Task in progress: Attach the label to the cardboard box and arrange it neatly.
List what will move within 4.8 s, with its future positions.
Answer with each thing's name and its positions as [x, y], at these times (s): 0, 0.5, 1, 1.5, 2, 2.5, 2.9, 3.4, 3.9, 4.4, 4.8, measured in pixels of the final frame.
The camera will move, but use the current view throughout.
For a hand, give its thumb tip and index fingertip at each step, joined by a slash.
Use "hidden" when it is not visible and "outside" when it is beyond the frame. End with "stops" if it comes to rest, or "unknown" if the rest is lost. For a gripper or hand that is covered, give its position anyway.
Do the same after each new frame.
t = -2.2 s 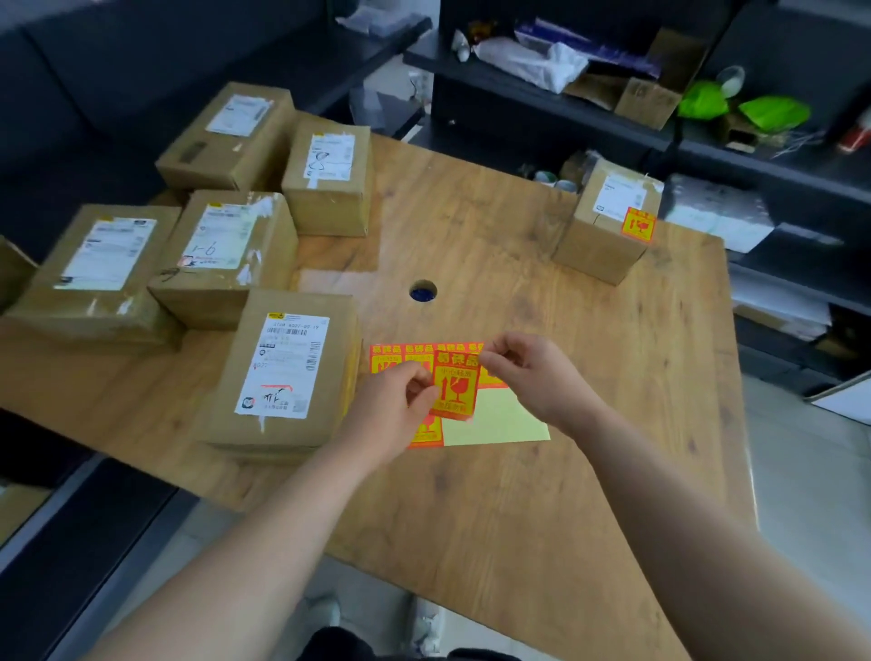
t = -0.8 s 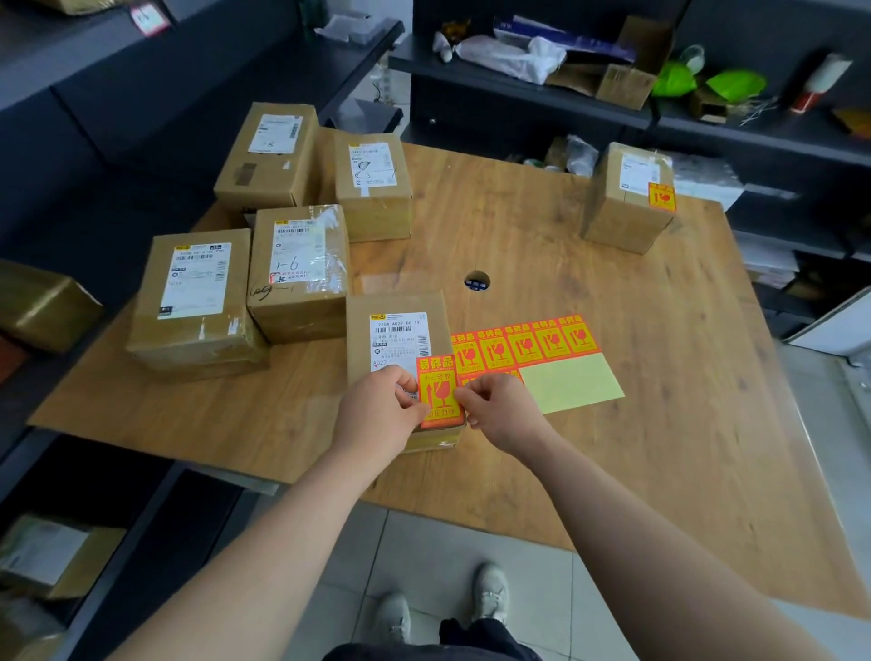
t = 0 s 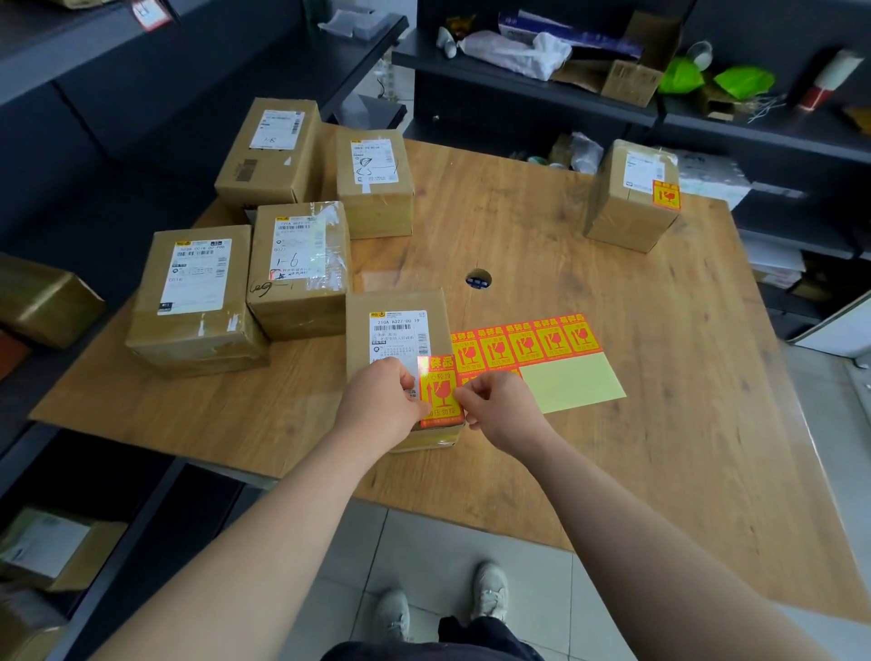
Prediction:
cardboard box with red-marked shipping label: [400, 354] [400, 354] [400, 354] [400, 354] [399, 366] [482, 247] [554, 159] [554, 164] [552, 170] stops
red and yellow fragile sticker: [438, 391] [436, 392] [438, 392] [438, 394] [436, 393] [519, 274] [582, 176] [575, 170] stops
left hand: [429, 403]/[410, 387] [427, 404]/[423, 377] [420, 387]/[419, 343] [419, 390]/[422, 351] [379, 410]/[353, 392] [460, 288]/[445, 272] [532, 175]/[513, 162] [535, 169]/[527, 165] [535, 171]/[523, 172] [537, 154]/[529, 149] [442, 235]/[433, 220]
right hand: [456, 386]/[459, 407] [451, 386]/[449, 373] [453, 388]/[450, 348] [452, 388]/[452, 355] [450, 402]/[457, 396] [532, 283]/[533, 305] [590, 179]/[583, 203] [582, 173]/[577, 192] [578, 179]/[576, 193] [585, 157]/[585, 165] [502, 212]/[506, 204]

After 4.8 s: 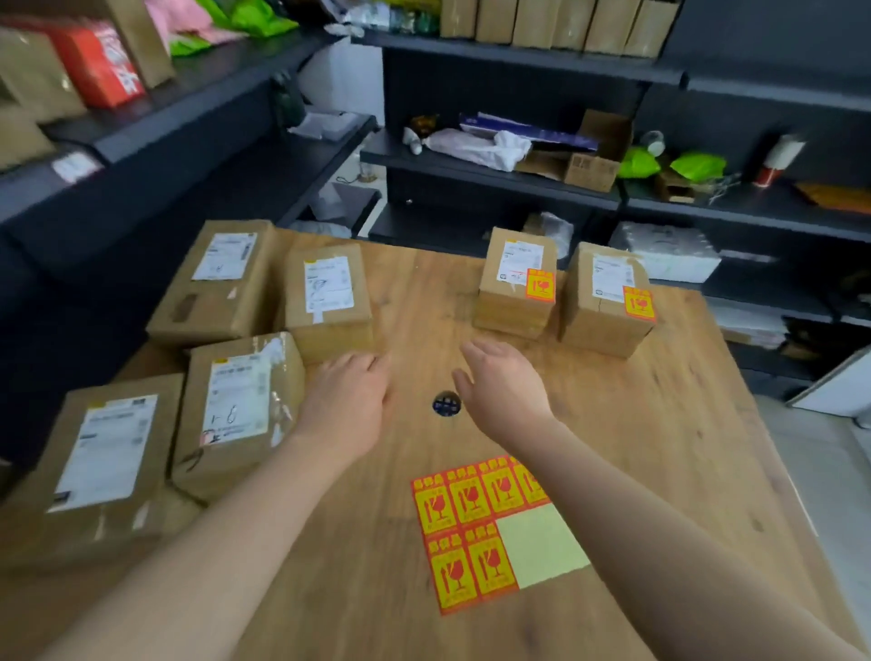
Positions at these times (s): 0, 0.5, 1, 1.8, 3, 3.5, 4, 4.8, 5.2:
taped cardboard box marked 1-6: [240, 409] [240, 409] [308, 416] [354, 501] [339, 511] stops
red and yellow fragile sticker: [490, 560] [490, 560] [490, 560] [490, 560] [490, 560] [490, 560] [487, 555] [498, 560] [528, 533]
sheet of fragile stickers: [497, 525] [497, 525] [497, 525] [497, 525] [497, 525] [497, 525] [497, 525] [507, 509] [518, 536]
left hand: [390, 392]/[382, 370] [219, 472]/[182, 416] [239, 483]/[231, 435] [286, 596]/[279, 521] [467, 573]/[440, 518] [467, 569]/[442, 514] [466, 572]/[442, 516] [463, 571]/[439, 516] [483, 543]/[470, 510]
right hand: [456, 364]/[462, 349] [286, 433]/[305, 423] [305, 454]/[320, 431] [363, 578]/[391, 528] [497, 541]/[493, 514] [495, 541]/[490, 517] [495, 514]/[495, 514] [519, 521]/[516, 528] [553, 502]/[551, 518]

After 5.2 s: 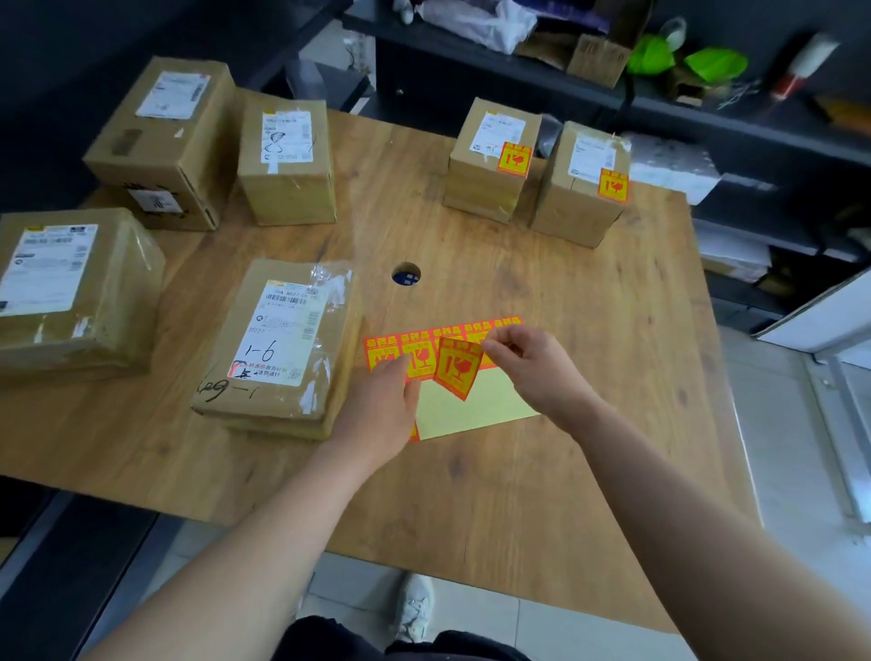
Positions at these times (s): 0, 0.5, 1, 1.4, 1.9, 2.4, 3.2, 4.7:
red and yellow fragile sticker: [459, 365] [381, 356] [300, 362] [301, 374] [308, 375] stops
sheet of fragile stickers: [456, 382] [487, 371] stops
left hand: [418, 376]/[411, 353] [364, 361]/[360, 375] [280, 375]/[273, 362] [281, 381]/[270, 361] [289, 383]/[276, 361] [292, 389]/[271, 366] [287, 380]/[305, 335] [249, 371]/[244, 315]
right hand: [486, 340]/[483, 355] [417, 333]/[427, 330] [327, 370]/[325, 397] [325, 377]/[315, 405] [331, 378]/[324, 406] [332, 381]/[330, 406] [314, 378]/[329, 333] [331, 372]/[364, 328]

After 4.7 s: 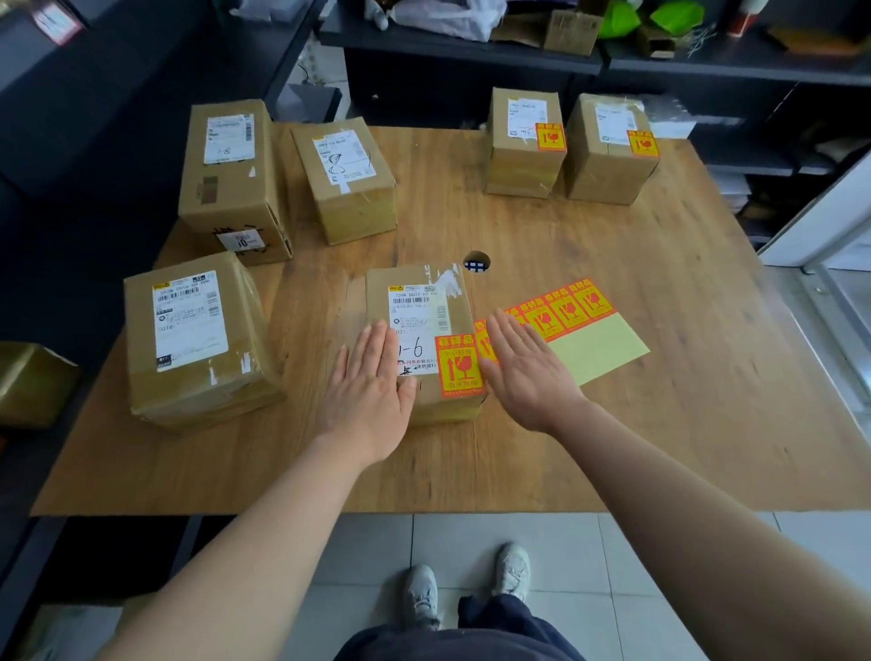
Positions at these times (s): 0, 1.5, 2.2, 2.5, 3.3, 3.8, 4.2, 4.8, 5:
taped cardboard box marked 1-6: [422, 341] [453, 75] [444, 128] stops
cardboard box marked 8: [346, 177] [346, 177] [346, 177] [346, 177] [348, 176] [387, 240] [407, 319] [403, 327] [403, 327]
red and yellow fragile sticker: [550, 136] [480, 87] [465, 129] stops
left hand: [410, 369]/[388, 322] [437, 93]/[427, 94] [430, 135]/[418, 138] [424, 113]/[410, 113] [343, 201]/[312, 182] [368, 261]/[358, 234] [392, 365]/[369, 328] [418, 361]/[391, 311] [483, 375]/[477, 334]
right hand: [480, 354]/[490, 312] [486, 83]/[487, 109] [471, 127]/[479, 142] [466, 115]/[471, 117] [374, 190]/[387, 177] [413, 263]/[427, 252] [435, 359]/[457, 331] [501, 357]/[509, 331] [547, 360]/[547, 341]

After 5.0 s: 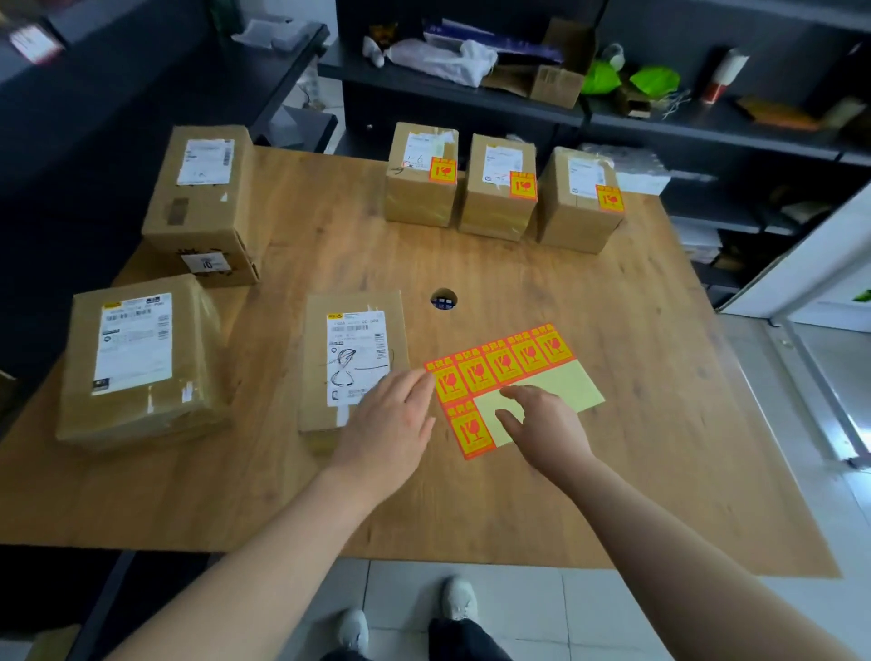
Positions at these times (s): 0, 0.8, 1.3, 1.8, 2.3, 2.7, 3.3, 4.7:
red and yellow fragile sticker: [470, 428] [470, 428] [470, 428] [462, 432] [475, 434] [485, 436] [517, 374] [390, 383]
sheet of fragile stickers: [513, 383] [513, 383] [513, 383] [513, 383] [527, 396] [532, 391] [523, 400] [527, 385]
left hand: [428, 419]/[426, 377] [462, 450]/[442, 410] [467, 433]/[444, 391] [468, 434]/[443, 392] [468, 443]/[437, 381] [475, 453]/[464, 410] [469, 416]/[462, 401] [372, 380]/[364, 389]
right hand: [498, 406]/[500, 386] [475, 412]/[470, 396] [474, 413]/[468, 399] [470, 393]/[470, 397] [494, 402]/[496, 407] [497, 405]/[498, 411] [547, 343]/[550, 357] [409, 385]/[413, 403]

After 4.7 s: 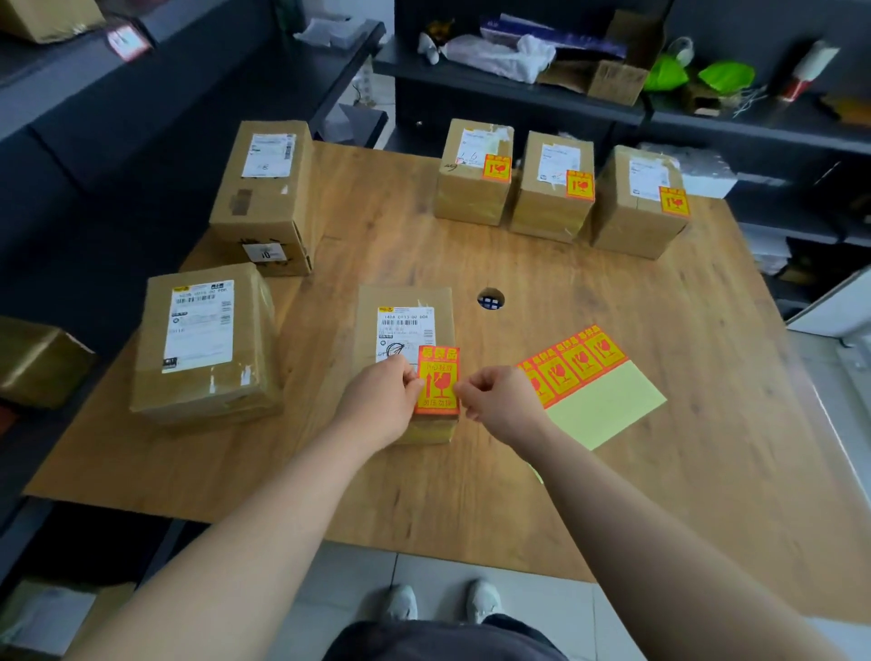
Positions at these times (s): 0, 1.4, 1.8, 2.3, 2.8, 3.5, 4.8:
cardboard box marked 8: [406, 354] [406, 354] [406, 354] [406, 354] [406, 354] [406, 354] [399, 187]
red and yellow fragile sticker: [437, 380] [435, 384] [434, 386] [435, 388] [431, 387] [434, 394] [428, 188]
left hand: [421, 376]/[413, 384] [418, 380]/[408, 389] [417, 401]/[421, 380] [421, 389]/[418, 343] [418, 397]/[418, 353] [431, 403]/[427, 356] [381, 200]/[351, 179]
right hand: [458, 384]/[461, 402] [452, 389]/[458, 398] [444, 385]/[439, 366] [446, 389]/[457, 354] [442, 400]/[447, 357] [440, 402]/[436, 358] [441, 199]/[440, 219]

